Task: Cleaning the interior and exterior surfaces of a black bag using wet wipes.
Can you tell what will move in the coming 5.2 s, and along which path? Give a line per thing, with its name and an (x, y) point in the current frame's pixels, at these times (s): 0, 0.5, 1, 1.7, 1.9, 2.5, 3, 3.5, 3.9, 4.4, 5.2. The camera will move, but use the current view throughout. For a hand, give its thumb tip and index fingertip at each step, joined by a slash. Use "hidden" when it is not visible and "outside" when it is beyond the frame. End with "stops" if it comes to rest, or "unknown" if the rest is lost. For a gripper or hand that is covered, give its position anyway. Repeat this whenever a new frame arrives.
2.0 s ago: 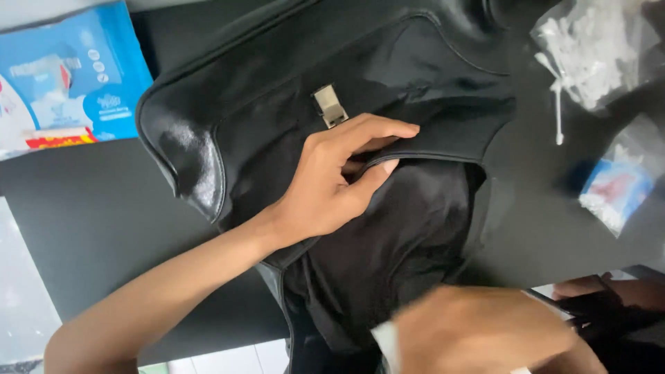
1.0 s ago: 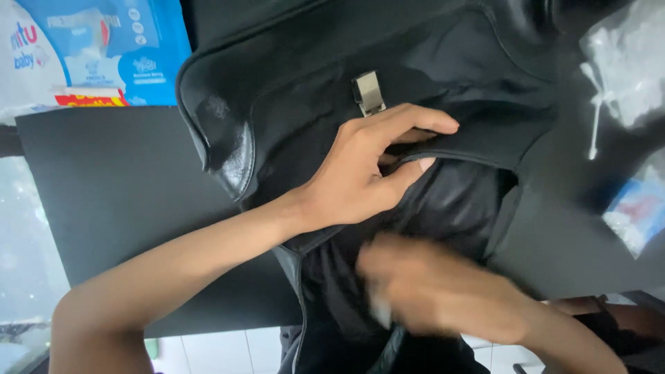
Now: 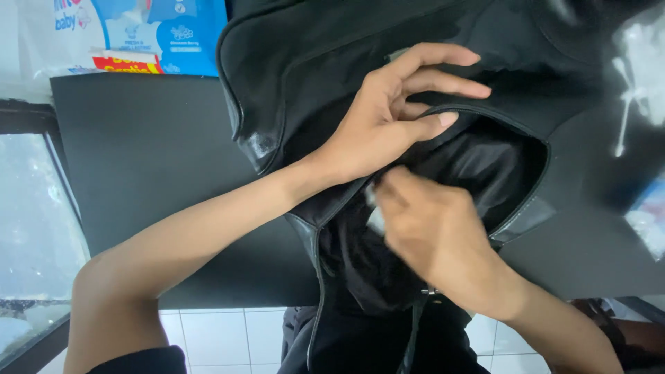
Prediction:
black handbag with metal clasp: (410, 109) (415, 110) (419, 113) (415, 98) (416, 93) (405, 96) (390, 95) (401, 94) (398, 98) (408, 97) (405, 99)
crumpled white wet wipe: (376, 213) (376, 187) (378, 209) (393, 252) (401, 249) (333, 185) (343, 216) (343, 162) (378, 157) (357, 173) (333, 149)
left hand: (458, 113)/(474, 64) (456, 113)/(475, 65) (462, 117)/(484, 69) (309, 115)/(326, 99) (328, 109)/(336, 96) (337, 116)/(356, 114) (332, 120)/(341, 113) (335, 124)/(342, 117) (338, 127)/(344, 115) (341, 116)/(345, 114) (343, 110)/(373, 103)
right hand: (381, 213)/(381, 226) (390, 180)/(408, 204) (388, 197)/(386, 206) (387, 239)/(356, 223) (392, 237)/(372, 237) (346, 202)/(347, 216) (375, 223)/(341, 225) (376, 206)/(342, 184) (402, 212)/(365, 179) (384, 197)/(366, 190) (347, 161)/(336, 147)

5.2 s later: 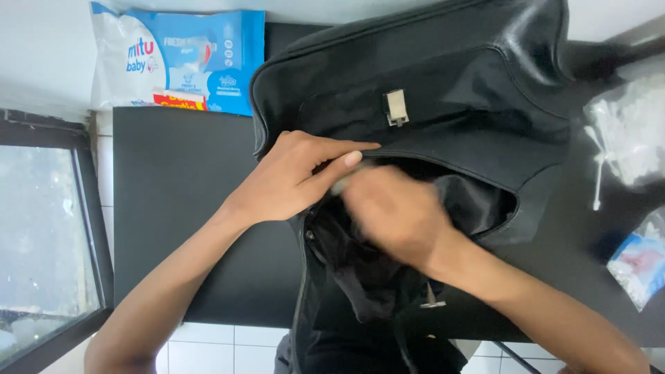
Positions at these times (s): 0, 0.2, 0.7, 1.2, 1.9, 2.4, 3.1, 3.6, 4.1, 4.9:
black handbag with metal clasp: (403, 149) (404, 151) (393, 152) (413, 165) (412, 172) (404, 164) (413, 147) (415, 147) (414, 145) (405, 144)
crumpled white wet wipe: (342, 184) (354, 171) (395, 156) (417, 216) (433, 244) (477, 179) (433, 179) (493, 168) (489, 164) (472, 162)
left hand: (354, 153)/(378, 150) (355, 150)/(356, 182) (348, 153)/(329, 196) (369, 190)/(407, 162) (493, 147)/(491, 158) (490, 128)/(484, 147) (492, 113)/(519, 111) (455, 172)/(529, 124) (463, 170)/(524, 108) (446, 172)/(515, 105)
right hand: (353, 195)/(345, 182) (353, 189)/(352, 180) (391, 179)/(393, 181) (423, 248)/(413, 225) (430, 250)/(420, 248) (483, 191)/(482, 201) (433, 184)/(423, 189) (496, 172)/(494, 156) (521, 158)/(510, 164) (455, 176)/(454, 180)

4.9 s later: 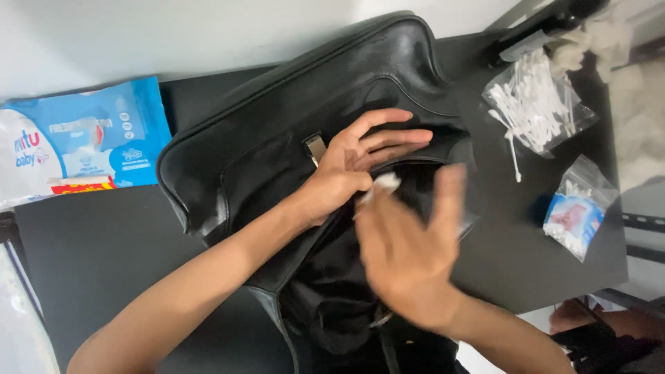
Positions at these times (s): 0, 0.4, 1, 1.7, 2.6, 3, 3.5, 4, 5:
black handbag with metal clasp: (324, 179) (328, 182) (350, 194) (353, 194) (337, 194) (341, 207) (346, 213) (355, 194) (372, 182)
crumpled white wet wipe: (384, 185) (405, 183) (444, 194) (501, 209) (468, 275) (573, 299) (443, 203) (464, 199) (514, 310)
left hand: (370, 194)/(409, 122) (383, 192)/(412, 124) (427, 213)/(454, 152) (415, 174)/(444, 136) (402, 192)/(457, 169) (401, 193)/(462, 164) (411, 197)/(441, 151) (431, 203)/(409, 206) (426, 145)/(449, 176)
right hand: (372, 202)/(374, 205) (411, 185)/(406, 193) (418, 197)/(416, 202) (542, 204)/(503, 190) (434, 251)/(480, 282) (570, 236)/(519, 230) (378, 138)/(427, 192) (468, 183)/(428, 165) (528, 296)/(497, 302)

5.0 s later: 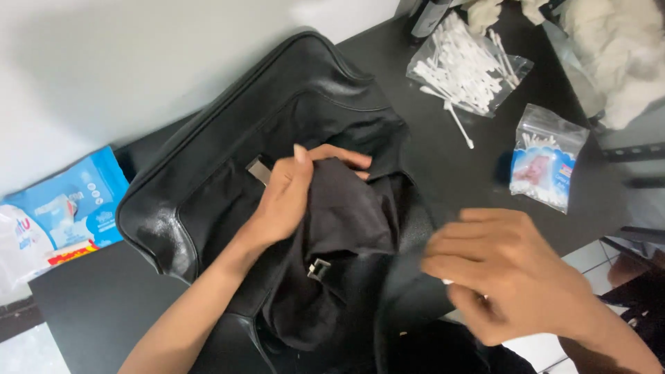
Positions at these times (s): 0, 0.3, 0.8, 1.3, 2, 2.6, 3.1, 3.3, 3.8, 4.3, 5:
black handbag with metal clasp: (281, 192) (290, 191) (295, 194) (294, 203) (309, 199) (290, 205) stops
crumpled white wet wipe: (449, 280) (453, 245) (457, 268) (471, 278) (570, 192) (386, 242) (527, 131) (277, 274) (338, 146) (384, 137) (370, 111)
left hand: (308, 148)/(366, 166) (317, 148)/(346, 194) (356, 243)/(332, 237) (334, 252)/(309, 286) (392, 256)/(338, 245) (381, 315)/(401, 293) (393, 308)/(420, 289) (394, 305)/(422, 286) (393, 297)/(411, 293) (393, 302)/(411, 291) (398, 307)/(416, 291)
right hand: (459, 264)/(433, 276) (442, 254)/(412, 235) (423, 234)/(436, 244) (404, 270)/(414, 249) (545, 177)/(562, 157) (434, 236)/(391, 203) (552, 177)/(544, 152) (336, 237)/(324, 242) (400, 147)/(381, 139) (422, 125)/(400, 140) (386, 120)/(383, 114)

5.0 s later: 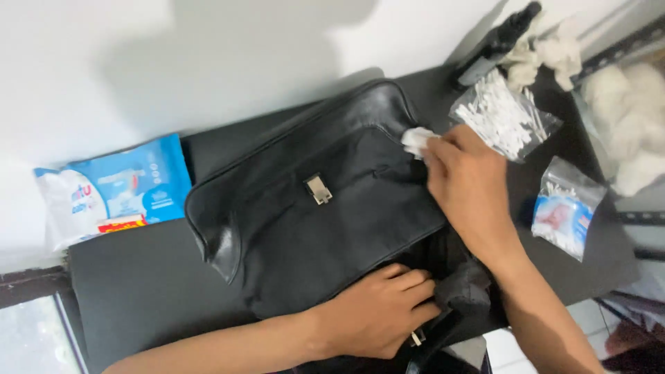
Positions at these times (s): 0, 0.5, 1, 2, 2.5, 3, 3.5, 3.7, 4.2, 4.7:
black handbag with metal clasp: (332, 213) (332, 215) (330, 217) (324, 215) (332, 217) (330, 214) (348, 213) (362, 213) (380, 217) (404, 211)
crumpled white wet wipe: (419, 141) (239, 170) (347, 129) (202, 267) (311, 218) (409, 175) (530, 238) (572, 295) (585, 299) (622, 252)
left hand: (422, 323)/(439, 310) (418, 326)/(436, 315) (414, 327)/(431, 317) (408, 322)/(435, 299) (412, 325)/(428, 310) (413, 312)/(419, 314) (462, 336)/(470, 257) (447, 280)/(467, 245) (473, 279)/(468, 249) (468, 184)/(448, 203)
right hand: (432, 151)/(430, 146) (269, 185)/(263, 185) (359, 127)/(355, 130) (203, 256)/(236, 264) (257, 188)/(272, 196) (412, 177)/(411, 177) (541, 238)/(525, 227) (537, 321)/(535, 260) (551, 264)/(582, 307) (601, 231)/(592, 232)

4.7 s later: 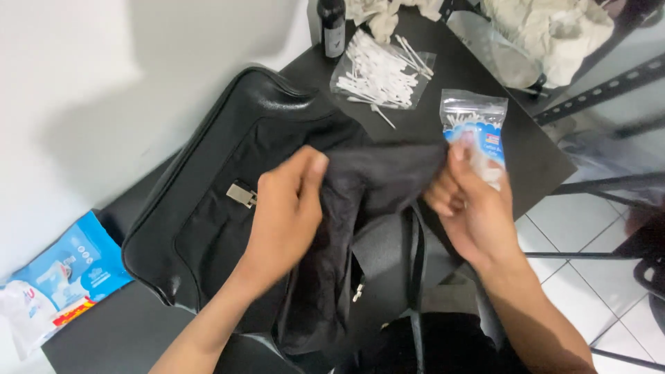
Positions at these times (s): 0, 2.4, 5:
black handbag with metal clasp: (268, 210) (259, 215) (263, 190)
crumpled white wet wipe: (481, 166) (441, 179) (491, 182)
left hand: (318, 161)/(309, 185) (307, 161)/(329, 194) (200, 252)/(190, 247)
right hand: (455, 154)/(454, 157) (469, 173)/(453, 158) (505, 140)/(480, 141)

